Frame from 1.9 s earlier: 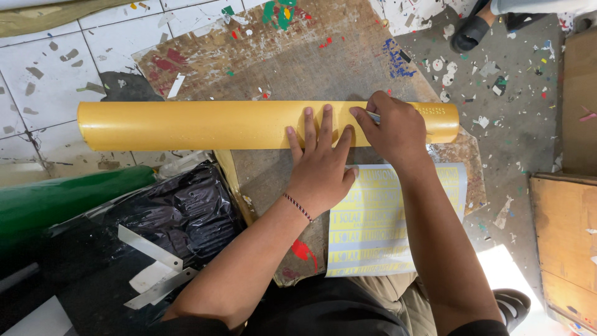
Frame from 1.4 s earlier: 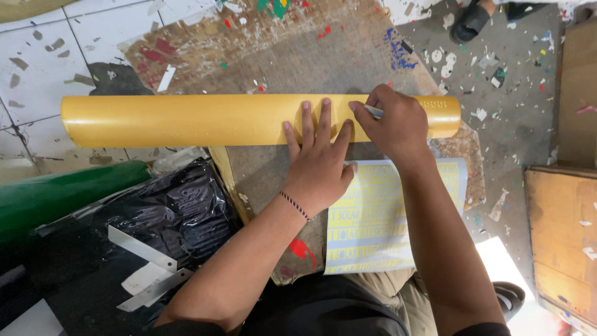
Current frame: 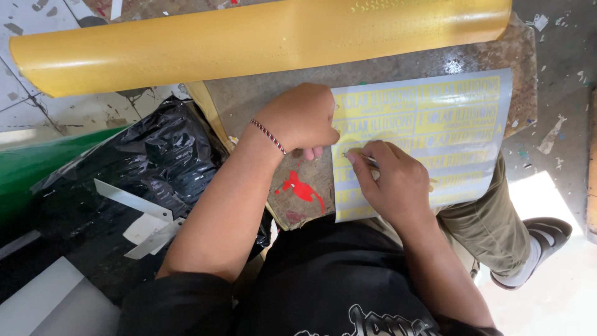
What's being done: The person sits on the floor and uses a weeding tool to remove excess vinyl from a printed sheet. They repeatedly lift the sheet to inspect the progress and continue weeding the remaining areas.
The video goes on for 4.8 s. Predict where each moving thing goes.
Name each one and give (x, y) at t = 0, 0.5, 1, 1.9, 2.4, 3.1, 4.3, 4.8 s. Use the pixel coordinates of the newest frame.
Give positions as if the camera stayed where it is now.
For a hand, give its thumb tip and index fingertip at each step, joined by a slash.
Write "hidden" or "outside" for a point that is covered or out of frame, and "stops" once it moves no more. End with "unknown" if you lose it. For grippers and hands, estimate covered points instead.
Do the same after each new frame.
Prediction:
metal craft knife: (368, 161) (366, 159) (366, 158) (367, 156) (390, 156) (415, 151) (378, 14) (377, 13)
sheet with yellow lettering: (421, 146) (417, 140) (416, 138) (419, 134) (418, 132) (416, 134) (412, 137) (412, 137)
gold vinyl roll: (263, 39) (263, 39) (263, 39) (263, 39) (263, 39) (263, 39) (251, 41) (252, 42)
left hand: (328, 134)/(315, 144) (324, 147)/(315, 149) (323, 146)/(316, 148) (330, 146)/(317, 147) (330, 144)/(321, 145) (339, 149)/(322, 146) (361, 104)/(362, 55) (360, 105)/(362, 54)
right hand: (352, 155)/(366, 156) (349, 152)/(363, 153) (348, 150)/(363, 153) (349, 150)/(366, 153) (368, 147)/(383, 150) (392, 142)/(400, 147) (355, 9)/(375, 6) (354, 10)/(374, 7)

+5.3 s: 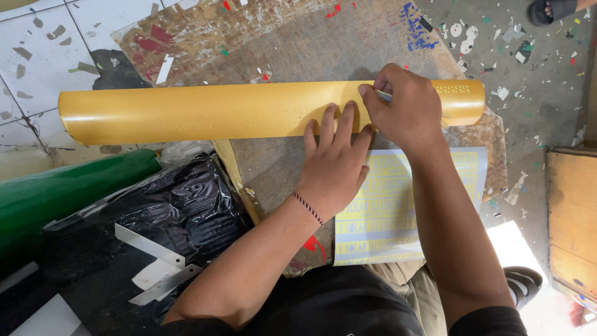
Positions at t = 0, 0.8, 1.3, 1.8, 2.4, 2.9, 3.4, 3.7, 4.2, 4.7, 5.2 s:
metal craft knife: (383, 95) (383, 95) (383, 95) (383, 94) (429, 113) (389, 232) (363, 222) (361, 221) (361, 217) stops
gold vinyl roll: (272, 110) (269, 110) (270, 110) (266, 110) (267, 110) (294, 125) stops
left hand: (364, 169)/(368, 128) (364, 170)/(368, 129) (363, 169)/(367, 129) (362, 170)/(365, 130) (362, 164)/(367, 127) (350, 182)/(331, 197) (335, 189)/(327, 193) (326, 199)/(323, 201) (327, 201)/(322, 200) (327, 200)/(323, 199) (328, 199)/(324, 194)
right hand: (364, 88)/(380, 88) (363, 88)/(380, 88) (362, 90)/(380, 87) (361, 88)/(380, 86) (400, 100)/(412, 106) (372, 222)/(380, 219) (353, 219)/(357, 212) (351, 220)/(356, 213) stops

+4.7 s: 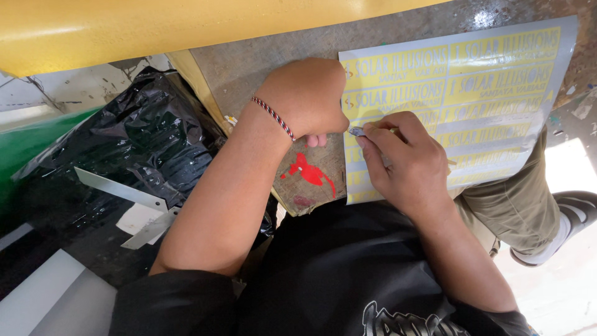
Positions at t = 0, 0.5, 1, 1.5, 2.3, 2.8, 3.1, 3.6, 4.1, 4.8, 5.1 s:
metal craft knife: (377, 137) (376, 136) (376, 137) (375, 135) (403, 141) (481, 212) (433, 249) (474, 222) (475, 203) (472, 196) (469, 195)
sheet with yellow lettering: (451, 113) (451, 112) (451, 113) (451, 110) (449, 115) (446, 131) (453, 140) (466, 138) (482, 146) (483, 140) (461, 126)
left hand: (332, 119)/(327, 119) (333, 119)/(329, 113) (333, 121)/(327, 117) (336, 119)/(326, 124) (337, 127)/(321, 122) (348, 131)/(332, 130) (356, 134)/(348, 129) (370, 136)/(342, 134) (387, 136)/(362, 136) (380, 134)/(360, 126) (386, 60)/(368, 64)
right hand: (362, 141)/(367, 131) (362, 140)/(367, 131) (363, 142)/(368, 132) (363, 139)/(368, 129) (382, 140)/(389, 128) (447, 207)/(460, 190) (416, 239)/(427, 241) (459, 216)/(465, 218) (466, 201)/(462, 207) (462, 196)/(457, 205) (459, 195)/(457, 203)

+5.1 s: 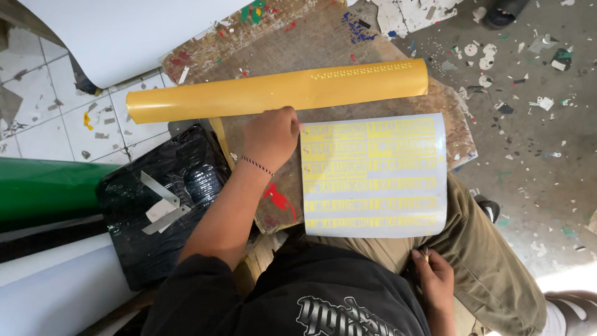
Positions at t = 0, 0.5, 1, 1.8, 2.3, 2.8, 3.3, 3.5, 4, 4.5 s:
metal craft knife: (425, 255) (399, 282) (315, 190) (313, 178) (532, 214) (503, 214) (509, 213) (501, 215) (481, 206) (496, 214)
gold vinyl roll: (278, 92) (264, 89) (264, 90) (266, 93) (258, 94) (249, 85) stops
left hand: (300, 124)/(294, 127) (298, 102)/(297, 81) (299, 128)/(302, 76) (302, 132)/(300, 74) (298, 127)/(315, 80) (298, 73)/(295, 56) (279, 85)/(290, 82) (285, 95)/(284, 95) (282, 61)/(291, 49) (285, 81)/(304, 71)
right hand: (416, 254)/(416, 263) (380, 282)/(387, 279) (309, 194)/(305, 157) (303, 177)/(307, 141) (535, 193)/(528, 191) (489, 211)/(478, 209) (506, 212)/(493, 213) (497, 211)/(488, 207) (482, 207)/(476, 201) (510, 204)/(491, 212)

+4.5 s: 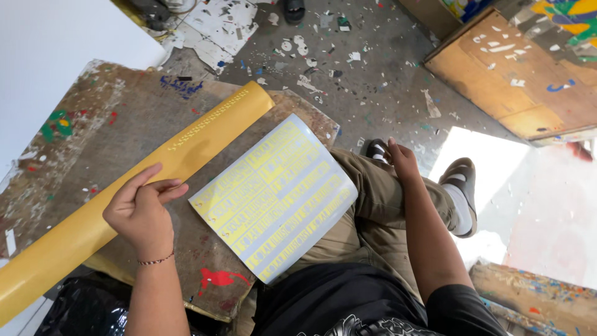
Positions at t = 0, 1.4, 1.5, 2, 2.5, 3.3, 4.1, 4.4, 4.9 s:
left hand: (148, 186)/(159, 165) (152, 172)/(165, 167) (153, 172)/(166, 167) (153, 174)/(167, 168) (156, 170)/(167, 166) stops
right hand: (388, 139)/(383, 152) (380, 155)/(386, 162) (380, 156)/(386, 163) (383, 155)/(387, 162) (381, 155)/(383, 161) (382, 157)/(386, 163) (390, 158)/(390, 166) (424, 146)/(416, 165) (388, 146)/(391, 158)

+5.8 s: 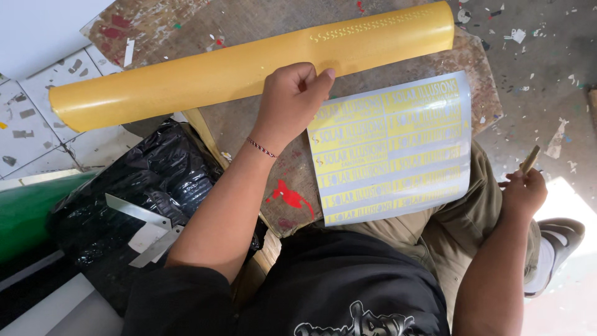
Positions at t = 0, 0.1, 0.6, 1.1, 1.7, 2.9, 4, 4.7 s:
metal craft knife: (528, 162) (530, 163) (524, 160) (527, 158) (528, 155) (364, 12) (344, 4) (351, 8)
gold vinyl roll: (254, 67) (254, 67) (254, 67) (254, 67) (254, 67) (236, 68) (229, 66) (212, 71)
left hand: (333, 72)/(308, 99) (331, 75)/(303, 99) (303, 90)/(288, 97) (290, 63)/(276, 80) (299, 69)/(284, 82) (324, 84)/(314, 40) (324, 86)/(310, 34) (319, 80)/(308, 33)
right hand: (521, 174)/(521, 168) (521, 173)/(522, 168) (516, 171)/(517, 167) (521, 169)/(518, 166) (522, 167)/(519, 164) (377, 22)/(378, 24) (351, 11)/(357, 12) (356, 18)/(354, 8)

